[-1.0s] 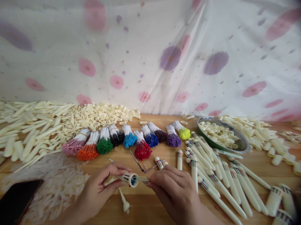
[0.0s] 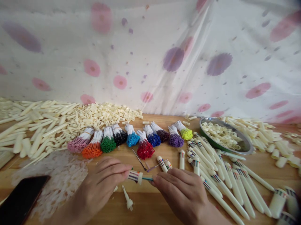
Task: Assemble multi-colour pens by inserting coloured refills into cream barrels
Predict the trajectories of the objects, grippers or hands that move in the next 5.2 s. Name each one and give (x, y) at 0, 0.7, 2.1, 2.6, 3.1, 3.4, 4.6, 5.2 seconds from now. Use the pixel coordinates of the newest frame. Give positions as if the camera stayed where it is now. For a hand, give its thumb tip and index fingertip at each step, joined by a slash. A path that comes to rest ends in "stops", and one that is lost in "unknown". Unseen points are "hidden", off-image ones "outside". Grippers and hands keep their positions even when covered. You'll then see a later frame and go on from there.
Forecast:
cream multi-colour pen with slotted top: (129, 174) (119, 162) hidden (120, 164) (118, 160) (119, 162) (125, 170) (120, 164)
teal metal tweezers: (149, 179) (141, 169) (147, 182) (147, 182) (147, 182) (147, 182) (147, 182) (144, 173)
yellow-tipped refill: hidden hidden hidden hidden (147, 165) (147, 167) (144, 174) (135, 167)
left hand: (118, 176)/(132, 175) (121, 164)/(119, 158) unknown
right hand: (161, 188)/(153, 183) (145, 173)/(149, 173) (183, 139)/(183, 138) (184, 140)/(186, 144) (159, 174)/(169, 183) (160, 168)/(169, 175) (149, 173)/(158, 182) (142, 178)/(145, 170)

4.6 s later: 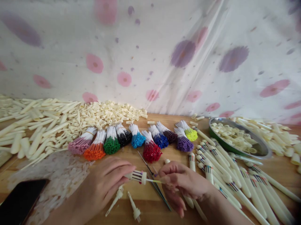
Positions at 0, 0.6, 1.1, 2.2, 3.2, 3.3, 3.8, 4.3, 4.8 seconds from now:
cream multi-colour pen with slotted top: (132, 175) (125, 168) (120, 165) (128, 186) (128, 186) (128, 185) (128, 183) (129, 181) (128, 176)
teal metal tweezers: (161, 194) (151, 177) (161, 158) (154, 177) stops
yellow-tipped refill: (154, 181) (143, 171) (133, 163) (141, 183) (141, 183) (141, 182) (140, 179) (140, 178) hidden
left hand: (125, 175)/(136, 169) (119, 171)/(129, 162) (119, 167)/(126, 159) (128, 178)/(139, 180) (127, 180)/(137, 181) (127, 179)/(136, 180) (127, 179)/(136, 179) (128, 179)/(135, 177) (127, 179)/(133, 172)
right hand: (160, 180)/(171, 191) (149, 182)/(152, 174) (161, 161)/(159, 161) (169, 182)/(156, 174) (172, 184)/(157, 176) (171, 183)/(157, 176) (164, 176)/(157, 172) (160, 176)/(157, 176) (161, 176)/(158, 179)

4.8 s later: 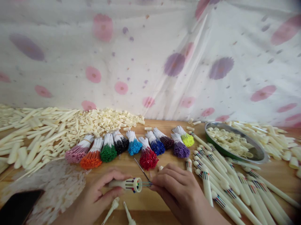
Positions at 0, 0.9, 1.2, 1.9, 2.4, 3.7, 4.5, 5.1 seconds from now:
cream multi-colour pen with slotted top: (123, 184) (121, 187) (124, 191) (124, 192) (122, 187) (103, 169) (112, 179) (113, 186)
teal metal tweezers: (148, 184) (145, 185) (146, 189) (147, 192) (154, 179) (156, 200) stops
cream pen cap with long stem: (123, 175) (123, 175) (123, 175) (123, 175) hidden (135, 173) (126, 189) (132, 187)
left hand: (122, 187)/(128, 180) (124, 192)/(125, 186) (125, 197)/(129, 186) (126, 198)/(129, 187) (121, 187)/(119, 182) (102, 171)/(104, 168) (113, 180)/(112, 179) (114, 191)/(117, 186)
right hand: (154, 183)/(151, 187) (162, 190)/(150, 182) (163, 192)/(151, 186) (155, 194)/(150, 192) (157, 181)/(155, 181) (139, 177)/(137, 171) (131, 191)/(128, 188) (126, 192)/(137, 190)

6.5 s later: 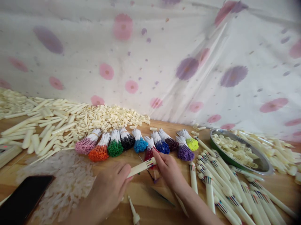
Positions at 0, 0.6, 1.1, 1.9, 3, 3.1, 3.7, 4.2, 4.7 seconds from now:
cream multi-colour pen with slotted top: (138, 169) (139, 178) (140, 171) (145, 181) (144, 187) (144, 188) (140, 181) (139, 181) (143, 184)
cream pen cap with long stem: (154, 161) (150, 157) (146, 153) (151, 163) (153, 162) (153, 164) (146, 155) (146, 156) (150, 161)
left hand: (129, 175)/(128, 181) (137, 183)/(135, 187) (139, 178)/(143, 174) (146, 187)/(150, 188) (142, 184)/(143, 205) (142, 186)/(142, 208) (135, 179)/(138, 193) (137, 180)/(139, 200) (141, 183)/(142, 200)
right hand: (152, 150)/(157, 168) (149, 156)/(159, 173) (151, 156)/(139, 164) (155, 153)/(143, 159) (155, 150)/(137, 160) (152, 152)/(139, 161) (150, 157)/(134, 164) (147, 169)/(134, 159) (154, 150)/(138, 160)

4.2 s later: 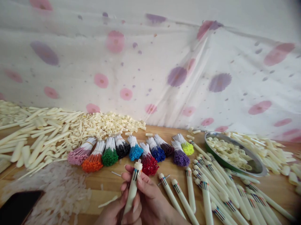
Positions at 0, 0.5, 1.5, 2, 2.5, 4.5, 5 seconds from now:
cream multi-colour pen with slotted top: (132, 191) (136, 194) (148, 194) hidden hidden hidden hidden
cream pen cap with long stem: (139, 164) (144, 169) (150, 163) hidden hidden hidden hidden
assembled cream multi-colour pen: (171, 195) (171, 195) (169, 192) (168, 190) hidden (185, 195) (185, 195)
left hand: (129, 191)/(132, 212) (134, 193)/(135, 211) (139, 195)/(142, 191) (112, 169)/(114, 163) (93, 157)/(94, 153) (38, 150)/(25, 157) (56, 153)/(63, 141)
right hand: (139, 178)/(127, 167) (147, 158)/(132, 169) (145, 169)/(144, 155) (171, 190)/(170, 174) (183, 188)/(173, 181) (132, 192)/(130, 197) (112, 190)/(112, 182)

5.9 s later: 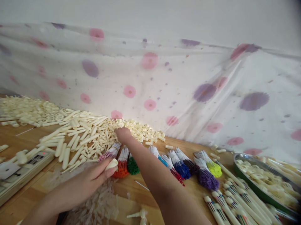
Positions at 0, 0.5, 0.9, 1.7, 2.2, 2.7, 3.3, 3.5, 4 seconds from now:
plain cream barrel: (111, 165) (137, 182) (140, 190) (147, 198) (152, 202) (153, 208) (154, 197) (152, 195) (159, 212)
cream slotted pen top: hidden (154, 175) (161, 184) (162, 192) (163, 194) (163, 194) (160, 190) (162, 192) (168, 198)
left hand: (112, 167)/(114, 157) (144, 186)/(150, 175) (149, 197)/(152, 186) (153, 202)/(152, 205) (158, 202)/(152, 219) (158, 198)/(152, 218) (155, 202)/(154, 207) (154, 200)/(154, 201) (168, 202)/(157, 224)
right hand: (111, 133)/(113, 130) (157, 181)/(155, 173) (161, 191)/(158, 181) (157, 190)/(161, 197) (163, 194)/(161, 199) (161, 180)/(172, 195) (156, 175)/(167, 191) (155, 175)/(165, 189) (163, 182)/(176, 197)

